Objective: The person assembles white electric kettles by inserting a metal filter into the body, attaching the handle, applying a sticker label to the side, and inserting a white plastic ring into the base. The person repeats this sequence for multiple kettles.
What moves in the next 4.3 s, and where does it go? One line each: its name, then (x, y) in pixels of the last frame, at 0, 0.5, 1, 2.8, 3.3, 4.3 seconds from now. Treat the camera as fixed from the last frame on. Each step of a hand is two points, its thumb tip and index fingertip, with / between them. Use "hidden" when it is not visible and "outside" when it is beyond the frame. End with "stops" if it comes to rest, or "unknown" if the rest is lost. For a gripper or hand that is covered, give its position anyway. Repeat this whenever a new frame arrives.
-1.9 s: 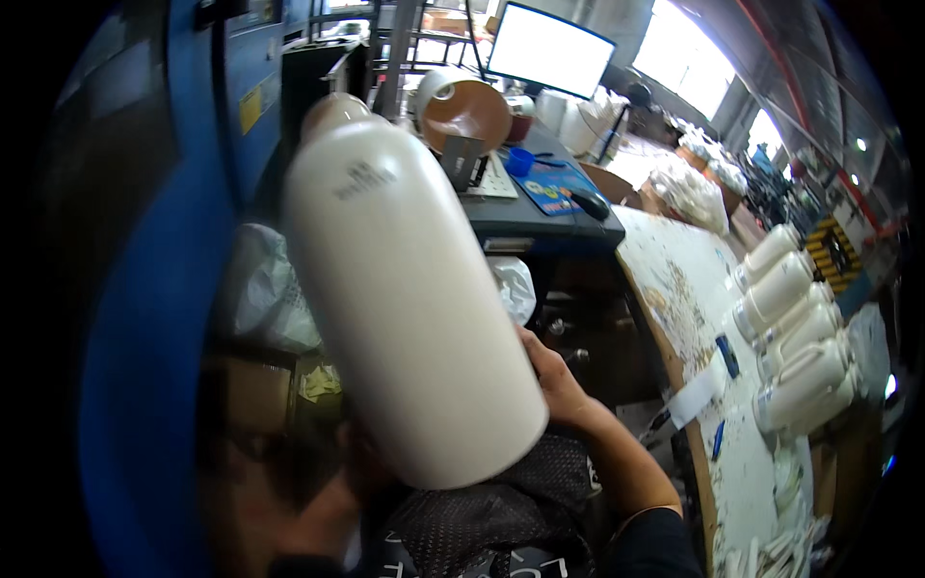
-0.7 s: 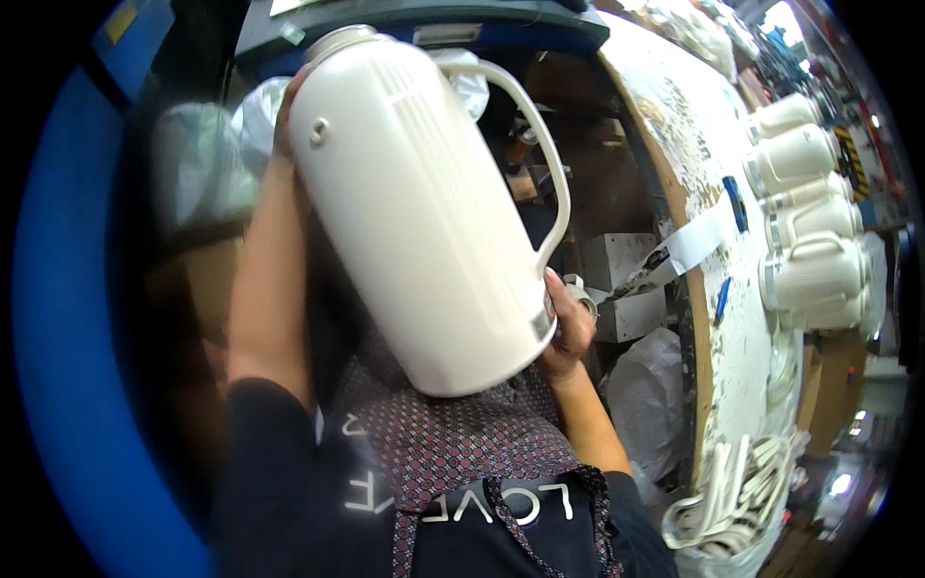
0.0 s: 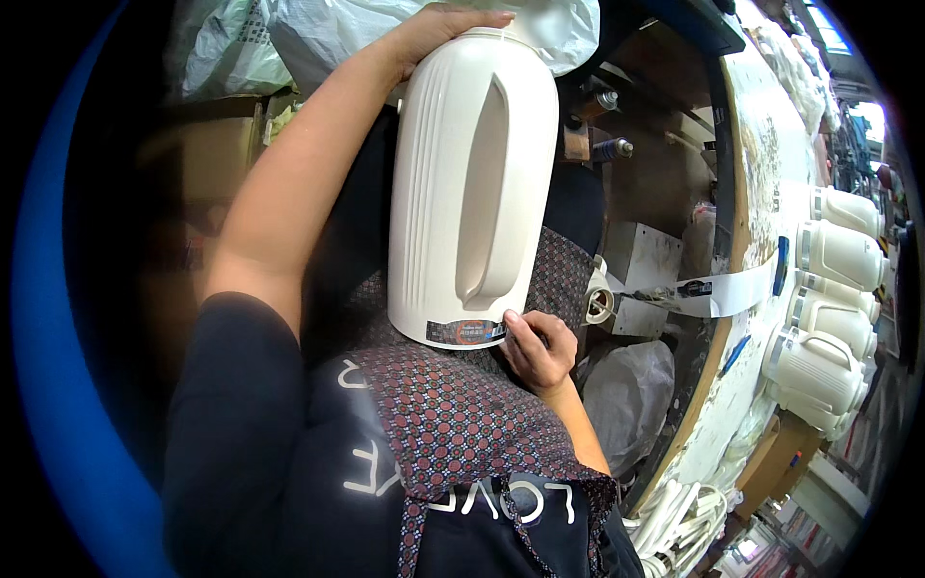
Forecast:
white kettle body: (471, 188) (470, 197) (452, 162) (383, 143) (474, 149) (502, 177)
chrome and white kettle base: hidden hidden hidden (670, 244) (655, 236) (648, 272)
left hand: (506, 21)/(502, 40) (491, 18)/(504, 57) outside/(488, 24) (196, 110)/(227, 81) (189, 109)/(240, 72) (238, 82)/(286, 62)
right hand: (511, 329)/(510, 314) (566, 364)/(577, 348) (479, 475)/(496, 468) (654, 275)/(688, 240) (602, 275)/(638, 229) (738, 246)/(715, 170)

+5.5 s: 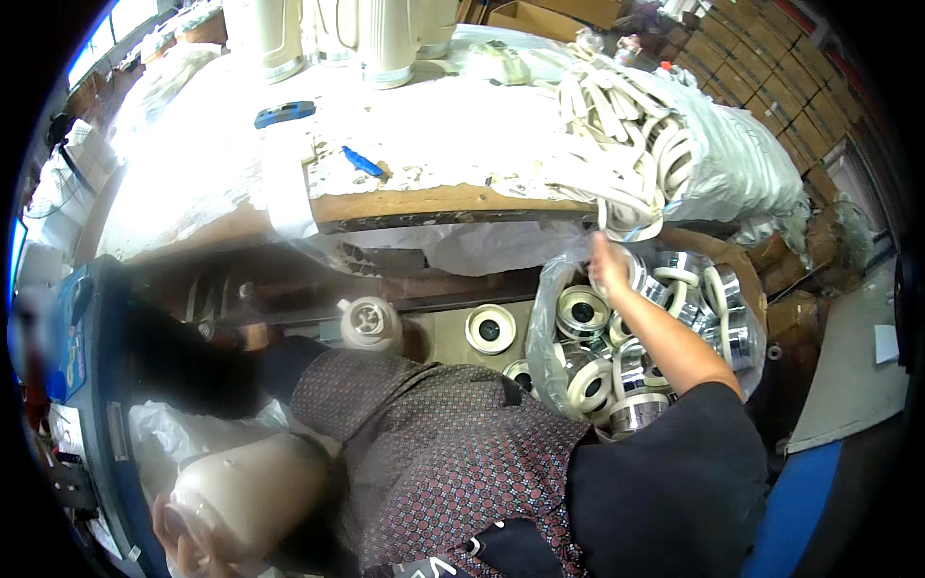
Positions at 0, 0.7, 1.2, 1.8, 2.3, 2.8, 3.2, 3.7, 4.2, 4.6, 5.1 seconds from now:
white kettle body: (249, 499) (283, 477) (282, 446) (277, 447) (275, 543) (276, 540) (259, 539) outside (237, 551) (177, 397) (230, 77)
white U-shaped carry handle: hidden hidden hidden outside (272, 354) (168, 429) (179, 483) (176, 472) (153, 472) (239, 536) hidden
left hand: (196, 526)/(198, 527) (259, 482)/(247, 505) (276, 464)/(257, 483) (264, 454)/(252, 482) (298, 576)/outside (327, 565)/outside outside/(267, 577) (213, 503)/(215, 481) (236, 540)/(239, 509) (207, 506)/(196, 489) (277, 430)/(277, 424)
right hand: (596, 233)/(590, 250) (512, 160)/(518, 156) (526, 83)/(517, 78) (607, 17)/(593, 28) (348, 377)/(361, 385) (230, 442)/(234, 443) (244, 470)/(226, 451) (223, 484)/(206, 463) (295, 522)/(249, 513) (225, 297)/(219, 314) (230, 44)/(247, 31)

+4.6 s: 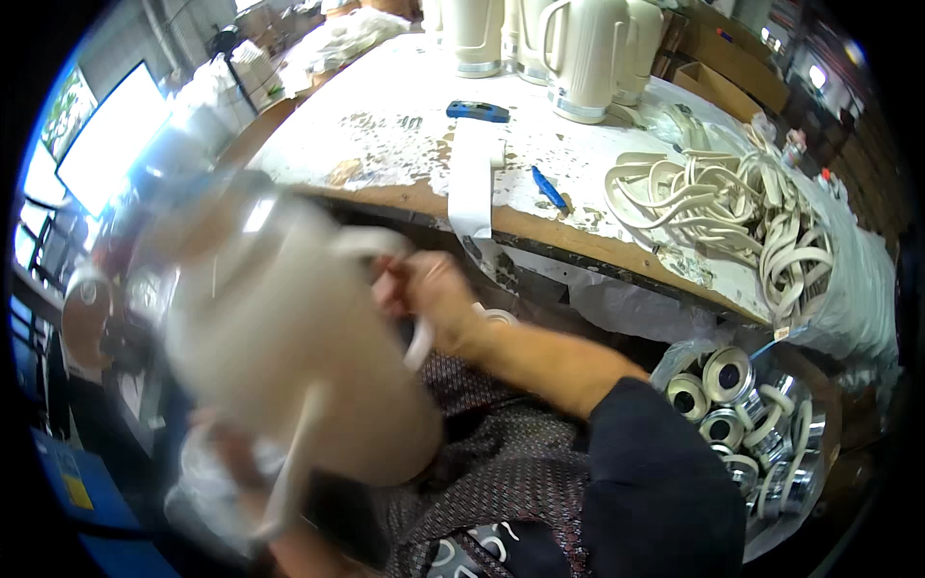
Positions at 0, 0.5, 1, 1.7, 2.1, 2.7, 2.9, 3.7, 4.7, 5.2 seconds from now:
white kettle body: (296, 340) (429, 60) (445, 29) stops
chrome and white kettle base: hidden (439, 105) (454, 87) stops
dark printed sticker label: hidden hidden hidden (472, 264) (442, 344) (383, 422) (372, 436) (371, 411) (387, 363) (379, 368)
white sticker backing strip: (471, 185) (471, 185) (462, 197) (468, 194) (473, 208) stops
left hand: (266, 435)/(262, 416) (365, 396)/(367, 392) (439, 247)/(457, 258) (456, 233)/(465, 252) (404, 357)/(432, 342) (372, 435)/(398, 432) (366, 438)/(389, 435) (358, 427)/(375, 429) (274, 491)/(290, 486) outside
right hand: (383, 270)/(371, 283) (426, 27)/(444, 19) (439, 103)/(442, 96) (483, 270)/(475, 265) (456, 344)/(451, 332) (389, 388)/(385, 397) (384, 382)/(380, 390) (385, 396)/(389, 390) (407, 359)/(405, 356) (397, 362)/(397, 358)

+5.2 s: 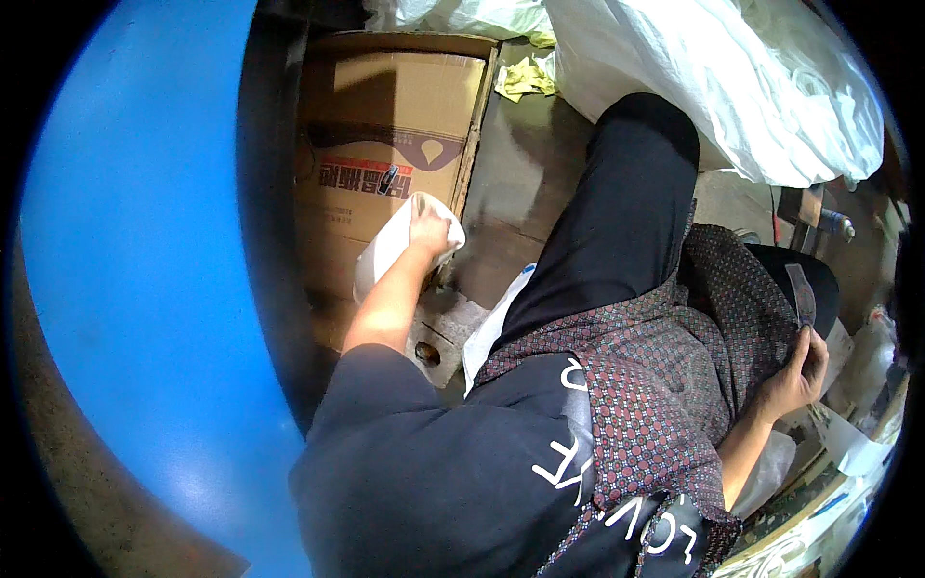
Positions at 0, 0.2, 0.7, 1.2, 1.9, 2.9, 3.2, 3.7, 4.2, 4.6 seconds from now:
white kettle body: (405, 249) (405, 266) (428, 175) (808, 287) (775, 276) (810, 292) (799, 367) (765, 549) (756, 557) (826, 532)
dark printed sticker label: (801, 295) (803, 292) (800, 279) (816, 402) (707, 359) (712, 368) (717, 410) hidden hidden hidden
left hand: (454, 241)/(441, 216) (435, 257)/(429, 243) (366, 187)/(371, 166) (664, 269)/(716, 293) (653, 359)/(718, 296) (680, 324)/(698, 236) (717, 168)/(702, 54) unknown
right hand: (805, 334)/(807, 330) (810, 327)/(811, 323) (804, 313)/(805, 313) (817, 391)/(824, 383) (729, 376)/(728, 375) (754, 317)/(832, 332) (766, 377)/(827, 350) (821, 462)/(854, 446) (800, 488)/(821, 450) (810, 532)/(837, 512)

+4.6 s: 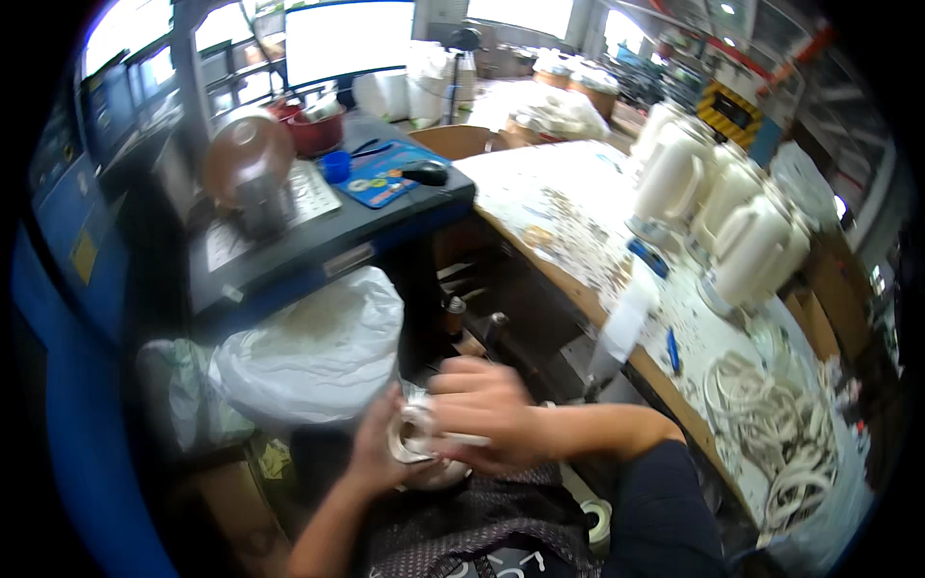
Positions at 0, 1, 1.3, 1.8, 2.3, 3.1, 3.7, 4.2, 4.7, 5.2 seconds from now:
white kettle body: (426, 445) (424, 458) (400, 450) (454, 451) (459, 456) (463, 259) (272, 143) (256, 159) stops
white kettle body: (247, 159) (247, 159) (247, 159) (247, 159) (247, 159) (247, 159) (127, 246) (145, 365) (379, 451) (384, 451)
small white plastic ring: hidden (344, 315) (473, 386) (468, 441) hidden hidden hidden hidden hidden hidden
left hand: (435, 453)/(396, 386) (445, 471)/(423, 467) (436, 481)/(412, 455) (495, 485)/(414, 394) (492, 482)/(470, 448) (261, 240)/(233, 220) (152, 290)/(150, 278) (201, 463)/(184, 451) (251, 439)/(235, 410) (266, 388)/(285, 377)
right hand: (432, 457)/(440, 433) (343, 327)/(349, 322) (469, 404)/(482, 398) (481, 462)/(468, 443) (496, 479)/(483, 475) (478, 295)/(472, 269) (303, 155)/(302, 149) (286, 235)/(293, 179) (464, 446)/(448, 426) (544, 464)/(543, 447)

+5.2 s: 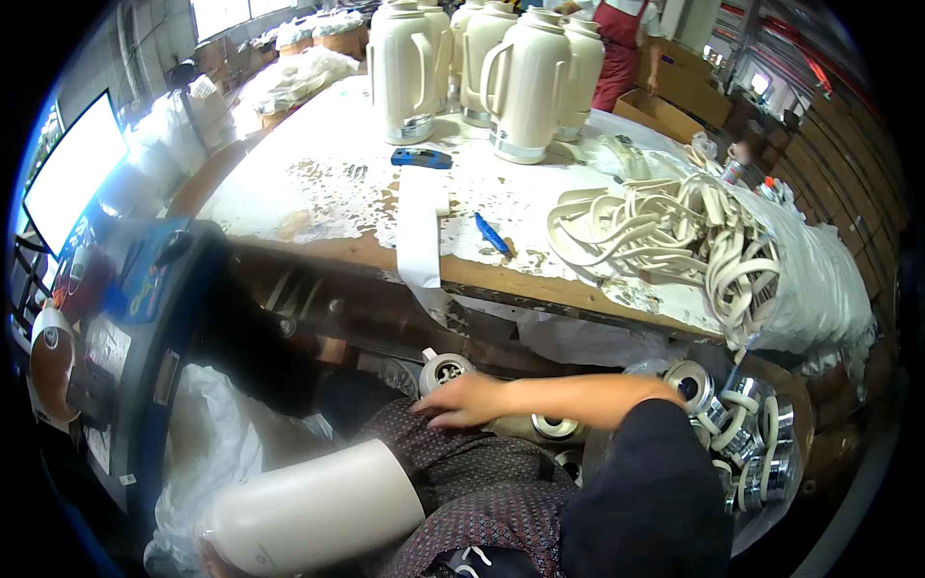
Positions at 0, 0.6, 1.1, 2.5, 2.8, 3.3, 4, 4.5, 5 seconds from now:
white kettle body: (311, 509) (311, 507) (327, 512) (292, 515) (282, 513) (278, 503) (361, 536) (291, 490) (311, 517)
chrome and white kettle base: hidden hidden hidden (306, 431) (334, 418) (326, 408) hidden hidden hidden
white U-shaped carry handle: hidden hidden hidden hidden hidden hidden hidden (566, 239) (504, 227)
left hand: (197, 533)/(205, 509) (183, 524)/(198, 510) (212, 534)/(225, 524) outside/(241, 576) outside outside/(198, 570) outside/(276, 537) (273, 543)/(252, 533) (299, 524)/(292, 548)
right hand: (439, 426)/(428, 411) (627, 479)/(632, 470) (621, 488)/(620, 485) (353, 481)/(322, 410) (346, 448)/(339, 412) (317, 417)/(306, 380) (276, 498)/(283, 505) (562, 221)/(542, 206) (544, 259)/(531, 274)

